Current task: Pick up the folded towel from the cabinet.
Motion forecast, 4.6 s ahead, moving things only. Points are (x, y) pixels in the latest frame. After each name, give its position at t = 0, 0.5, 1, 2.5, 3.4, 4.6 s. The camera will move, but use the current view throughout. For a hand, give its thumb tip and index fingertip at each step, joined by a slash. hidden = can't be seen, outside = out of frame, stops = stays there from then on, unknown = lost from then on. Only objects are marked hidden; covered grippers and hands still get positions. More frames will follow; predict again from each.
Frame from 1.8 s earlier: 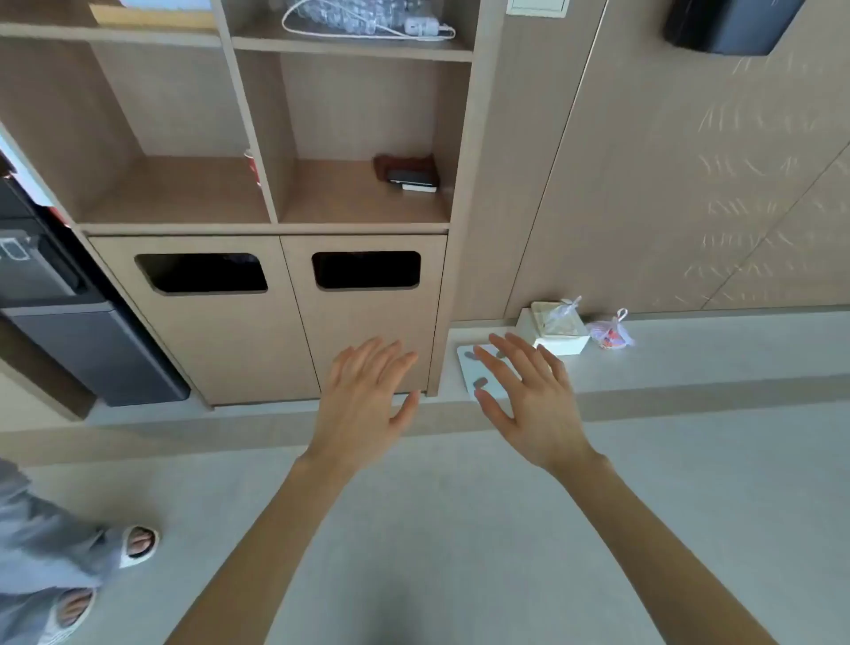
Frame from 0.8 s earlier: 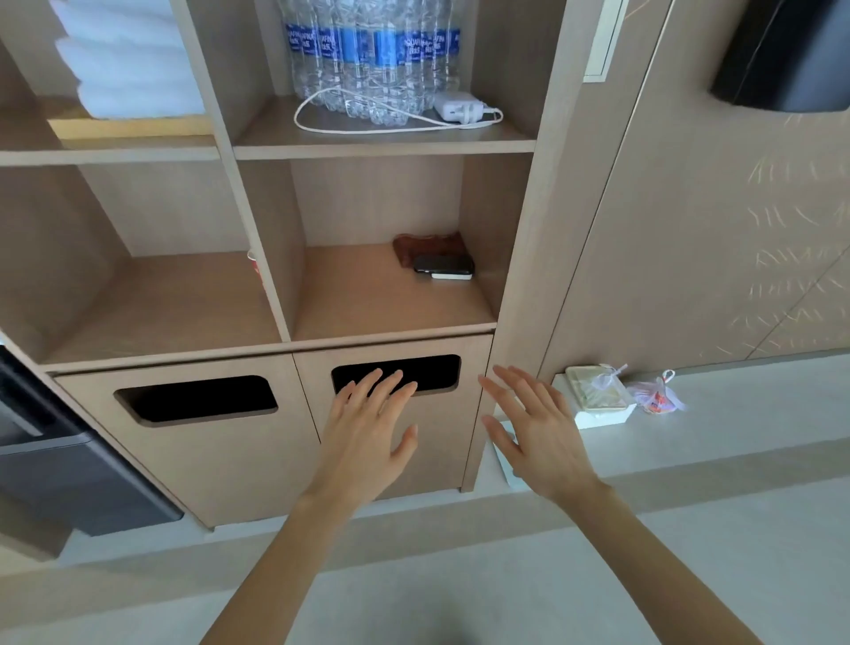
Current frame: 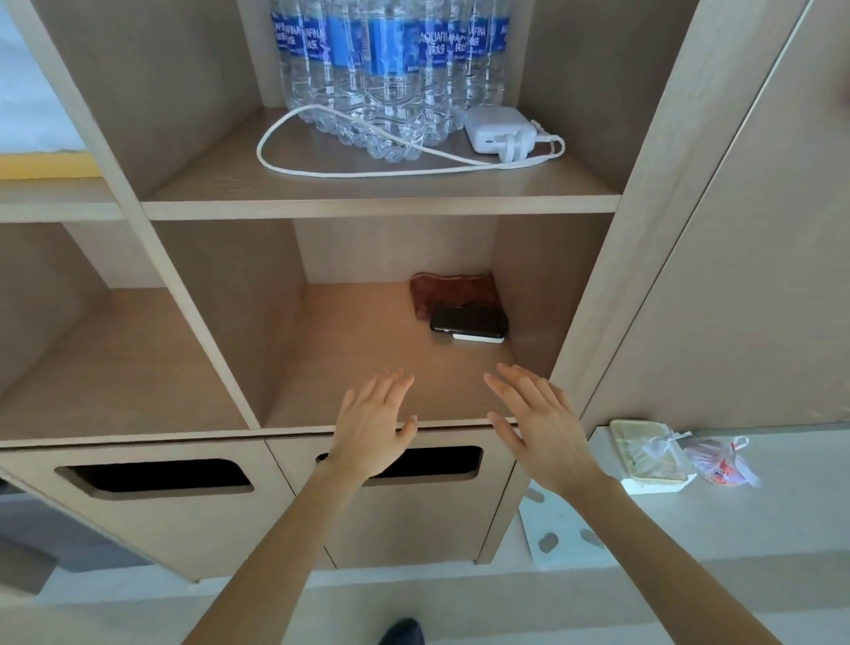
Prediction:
brown folded towel: (452, 291) (452, 291) (452, 291) (382, 372) (378, 396) (487, 500)
left hand: (414, 411)/(410, 371) (406, 356)/(408, 323) (412, 321)/(427, 303) (366, 387)/(360, 364) (341, 397)/(331, 364) (426, 459)/(434, 433)
right hand: (494, 416)/(491, 380) (462, 368)/(464, 344) (462, 360)/(465, 338) (384, 374)/(382, 353) (345, 391)/(354, 360) (485, 491)/(507, 464)

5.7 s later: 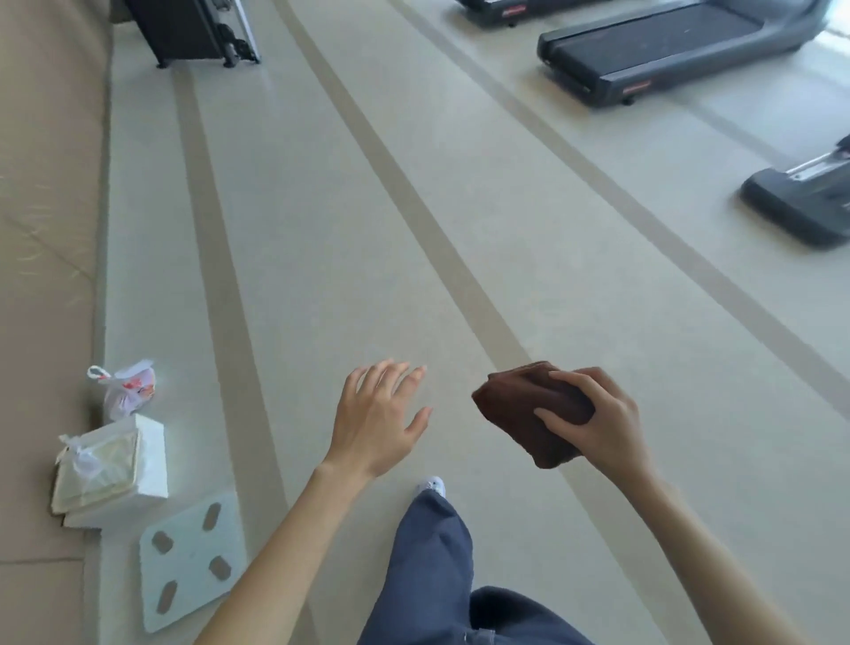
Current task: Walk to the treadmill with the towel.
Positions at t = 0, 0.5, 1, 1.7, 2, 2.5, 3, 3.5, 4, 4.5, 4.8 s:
brown folded towel: (534, 410) (535, 263) (576, 214) (625, 99) (626, 34) (607, 31) outside outside outside outside outside
left hand: (424, 407)/(416, 376) (442, 253)/(439, 240) (505, 194)/(501, 189) (567, 91)/(561, 94) (571, 34)/(567, 40) (561, 29)/(557, 36) outside outside outside outside outside
right hand: (537, 415)/(546, 380) (540, 265)/(557, 239) (578, 215)/(593, 196) (628, 98)/(642, 82) (628, 36)/(643, 18) (607, 34)/(619, 19) outside outside outside outside outside

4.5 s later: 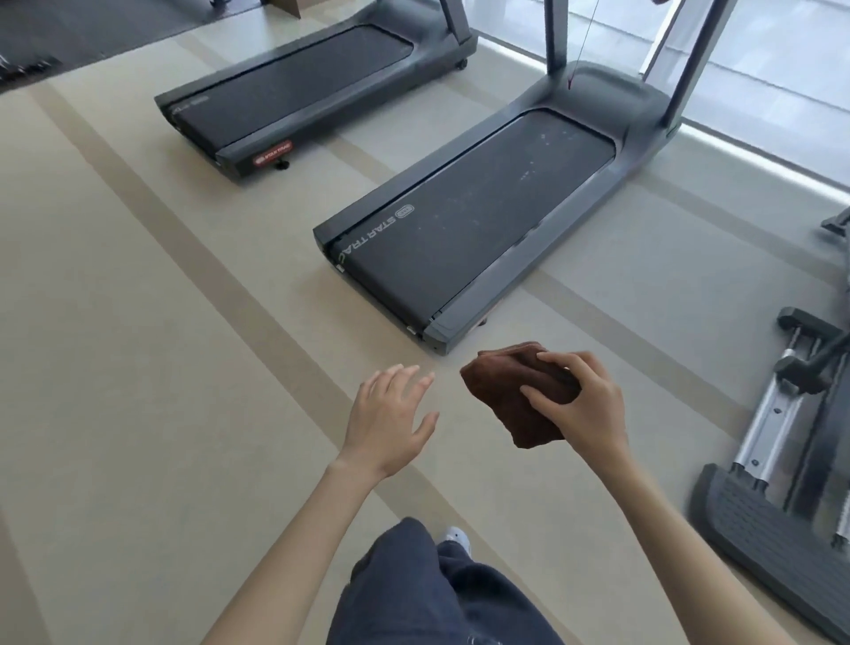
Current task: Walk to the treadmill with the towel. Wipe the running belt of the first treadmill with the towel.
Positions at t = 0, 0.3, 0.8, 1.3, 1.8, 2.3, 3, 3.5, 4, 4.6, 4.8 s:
brown folded towel: (521, 391) (527, 341) (498, 220) (455, 206) (431, 259) (429, 298) (429, 293) (451, 289) (458, 280) (469, 270) (482, 253)
left hand: (431, 411)/(427, 375) (438, 352)/(433, 325) (437, 256)/(425, 240) (427, 246)/(410, 239) (425, 295)/(412, 292) (431, 317)/(414, 315) (428, 320)/(413, 314) (433, 304)/(415, 296) (432, 285)/(418, 276) stops
right hand: (523, 392)/(533, 361) (528, 342)/(534, 314) (500, 218)/(498, 199) (456, 204)/(449, 192) (431, 258)/(428, 248) (421, 303)/(414, 300) (420, 301)/(415, 297) (444, 293)/(442, 290) (450, 283)/(450, 280) (459, 271)/(460, 268) (470, 248)/(474, 244)

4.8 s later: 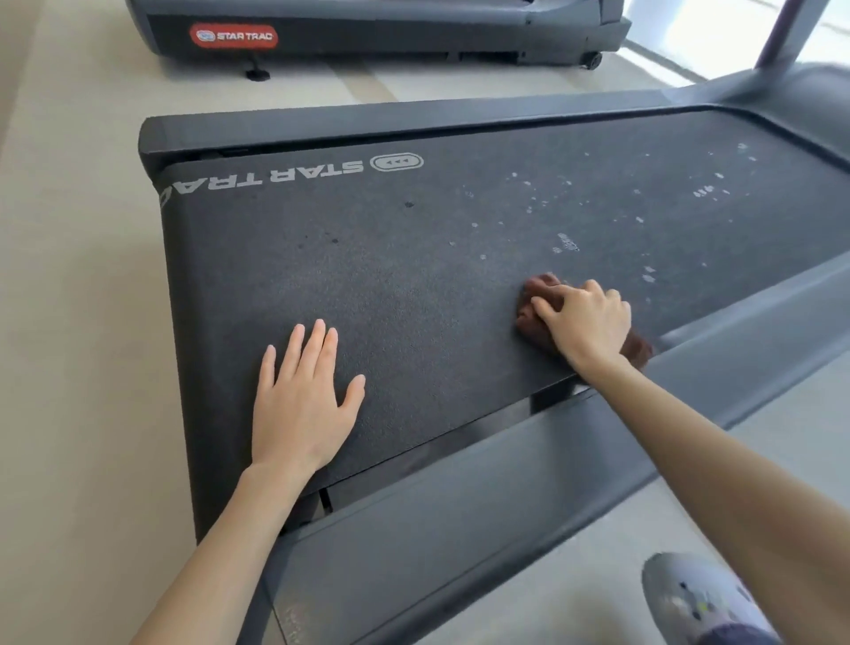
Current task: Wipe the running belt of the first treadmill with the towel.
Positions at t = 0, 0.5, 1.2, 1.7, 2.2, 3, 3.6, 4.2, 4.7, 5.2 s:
brown folded towel: (571, 321) (641, 301) (532, 349) (559, 261) (591, 309) (731, 268) (772, 276) (775, 319) (660, 282) (631, 281)
left hand: (358, 373)/(327, 326) (364, 371)/(329, 326) (426, 363)/(394, 329) (428, 360)/(390, 322) (526, 322)/(500, 286) (597, 296)/(570, 267) (599, 297)/(566, 274) (598, 295)/(569, 271) (587, 301)/(563, 268) (594, 298)/(560, 270)
right hand: (537, 294)/(550, 287) (609, 283)/(617, 271) (497, 362)/(492, 353) (534, 261)/(532, 247) (568, 312)/(563, 302) (705, 249)/(708, 246) (753, 255)/(754, 255) (742, 297)/(745, 296) (630, 265)/(636, 261) (598, 274)/(601, 269)

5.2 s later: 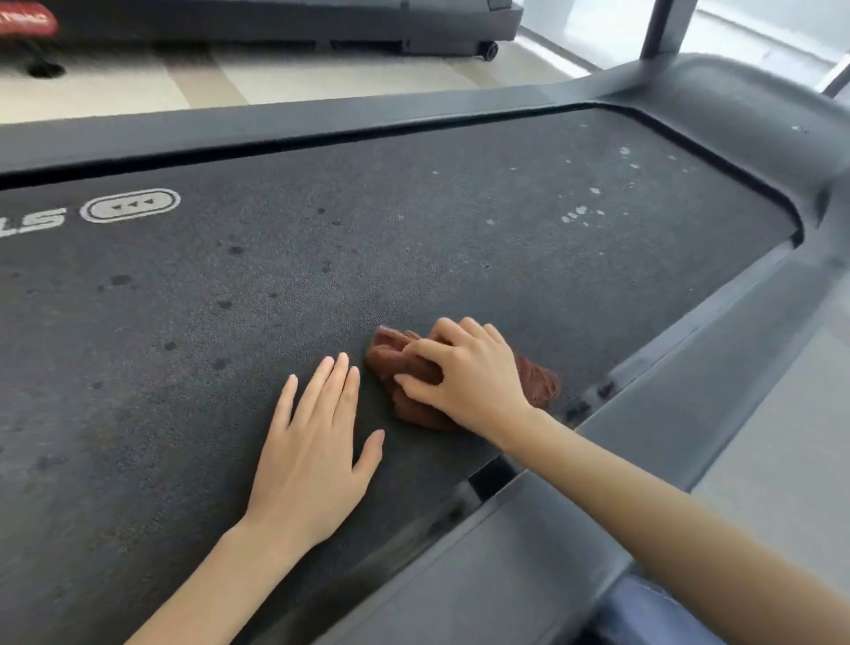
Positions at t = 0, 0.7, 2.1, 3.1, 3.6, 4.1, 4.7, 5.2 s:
brown folded towel: (449, 379) (509, 308) (701, 253) (635, 307) (640, 278) (652, 252) (681, 248) (717, 232)
left hand: (378, 427)/(348, 370) (418, 370)/(394, 320) (579, 312)/(549, 278) (587, 302)/(562, 275) (583, 303)/(563, 271) (590, 296)/(567, 266) (590, 295)/(571, 265) (662, 271)/(638, 244)
right hand: (399, 375)/(411, 360) (470, 297)/(475, 288) (680, 234)/(680, 235) (615, 302)/(607, 301) (607, 266)/(607, 260) (623, 233)/(624, 229) (652, 228)/(654, 226) (694, 215)/(696, 215)

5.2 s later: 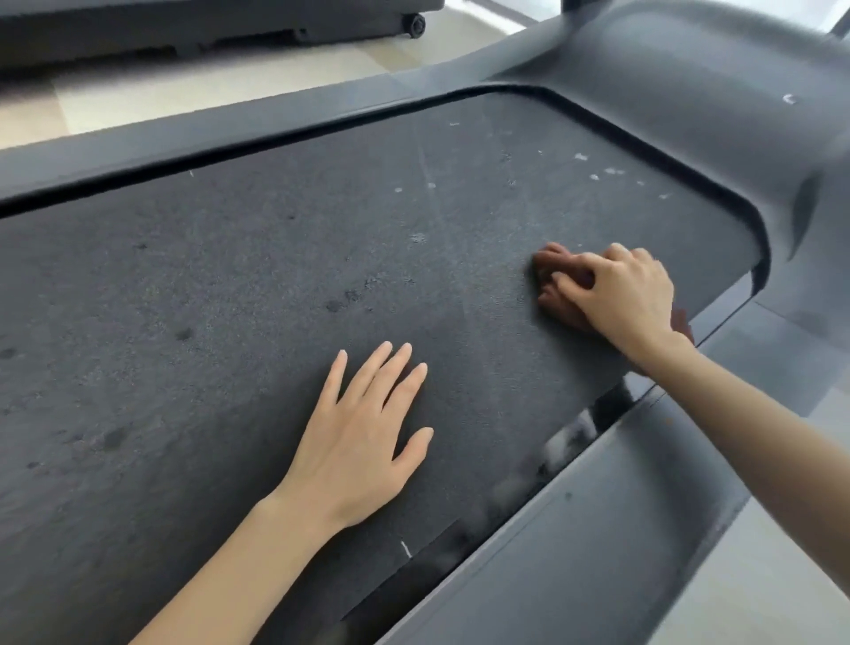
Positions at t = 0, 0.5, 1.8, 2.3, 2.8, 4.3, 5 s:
brown folded towel: (598, 293) (592, 335) (669, 234) (651, 278) (732, 271) (630, 196) (578, 215)
left hand: (427, 422)/(423, 352) (487, 385)/(471, 329) (538, 347)/(503, 290) (596, 288)/(569, 241) (591, 301)/(555, 258) (585, 299)/(545, 281) (573, 317)/(546, 279)
right hand: (556, 270)/(570, 263) (554, 332)/(563, 322) (637, 220)/(642, 214) (613, 263)/(615, 266) (693, 258)/(696, 254) (588, 186)/(597, 181) (541, 209)/(548, 203)

